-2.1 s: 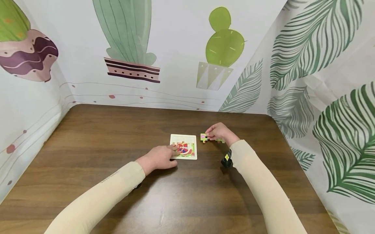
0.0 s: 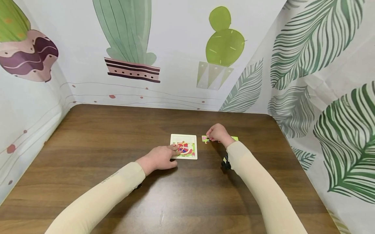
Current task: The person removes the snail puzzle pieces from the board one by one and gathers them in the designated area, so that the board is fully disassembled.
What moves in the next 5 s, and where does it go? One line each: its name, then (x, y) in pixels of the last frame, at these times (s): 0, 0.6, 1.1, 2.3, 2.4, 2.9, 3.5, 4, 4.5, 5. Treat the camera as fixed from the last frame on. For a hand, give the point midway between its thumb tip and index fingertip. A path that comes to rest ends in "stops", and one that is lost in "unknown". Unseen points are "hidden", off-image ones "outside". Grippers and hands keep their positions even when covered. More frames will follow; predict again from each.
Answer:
left hand: (178, 157) (178, 157) (178, 156) (184, 158) stops
right hand: (208, 137) (208, 136) (204, 134) (195, 138) (194, 138) (192, 139) stops

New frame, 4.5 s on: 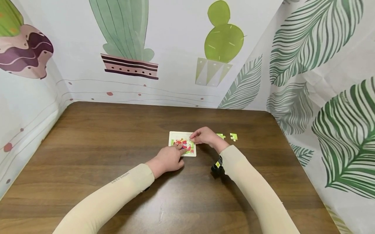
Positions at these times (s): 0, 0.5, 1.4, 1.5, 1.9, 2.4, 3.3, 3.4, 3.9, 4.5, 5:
green and white puzzle piece with red tab: (190, 144) (191, 143) (199, 142) (202, 142) (211, 143) (222, 144) (234, 148) stops
right hand: (191, 140) (192, 139) (201, 138) (203, 137) (214, 139) (224, 141) (237, 146) stops

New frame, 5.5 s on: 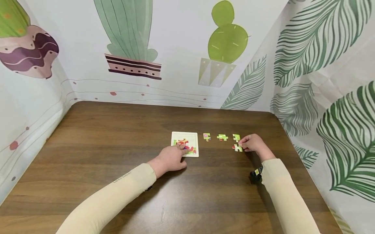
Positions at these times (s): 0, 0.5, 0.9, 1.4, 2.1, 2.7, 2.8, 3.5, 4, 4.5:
right hand: (240, 146) (241, 146) (242, 142) (221, 132) (203, 131) (190, 135) (189, 136) (186, 137) stops

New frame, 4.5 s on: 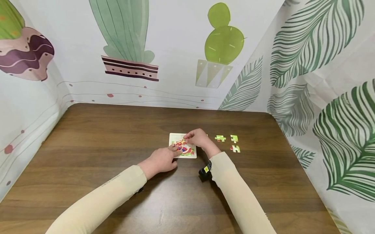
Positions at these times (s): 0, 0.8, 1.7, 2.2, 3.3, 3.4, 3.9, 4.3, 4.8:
red, yellow and purple center puzzle piece: (183, 145) (183, 145) (183, 144) (184, 143) (196, 142) (198, 142) (210, 142) (217, 143) (220, 146)
right hand: (185, 140) (186, 141) (186, 139) (186, 138) (198, 138) (201, 138) (213, 138) (219, 139) (223, 143)

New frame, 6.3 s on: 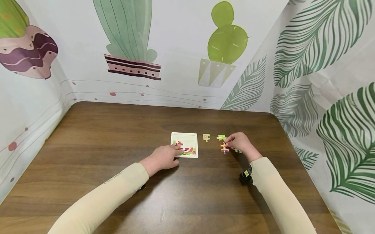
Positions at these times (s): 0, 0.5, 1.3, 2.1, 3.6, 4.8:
right hand: (227, 145) (227, 145) (227, 140) (204, 140) (181, 141) (180, 142)

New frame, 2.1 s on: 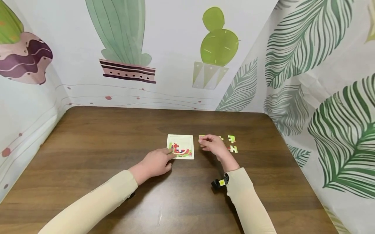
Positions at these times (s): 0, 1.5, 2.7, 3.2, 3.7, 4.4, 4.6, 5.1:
green and red edge puzzle piece: (174, 146) (174, 146) (174, 145) (174, 145) (174, 145) (174, 144) (175, 143) (187, 141)
right hand: (200, 141) (177, 142) (176, 144) (176, 144) (177, 144) (177, 143) (178, 142) (190, 140)

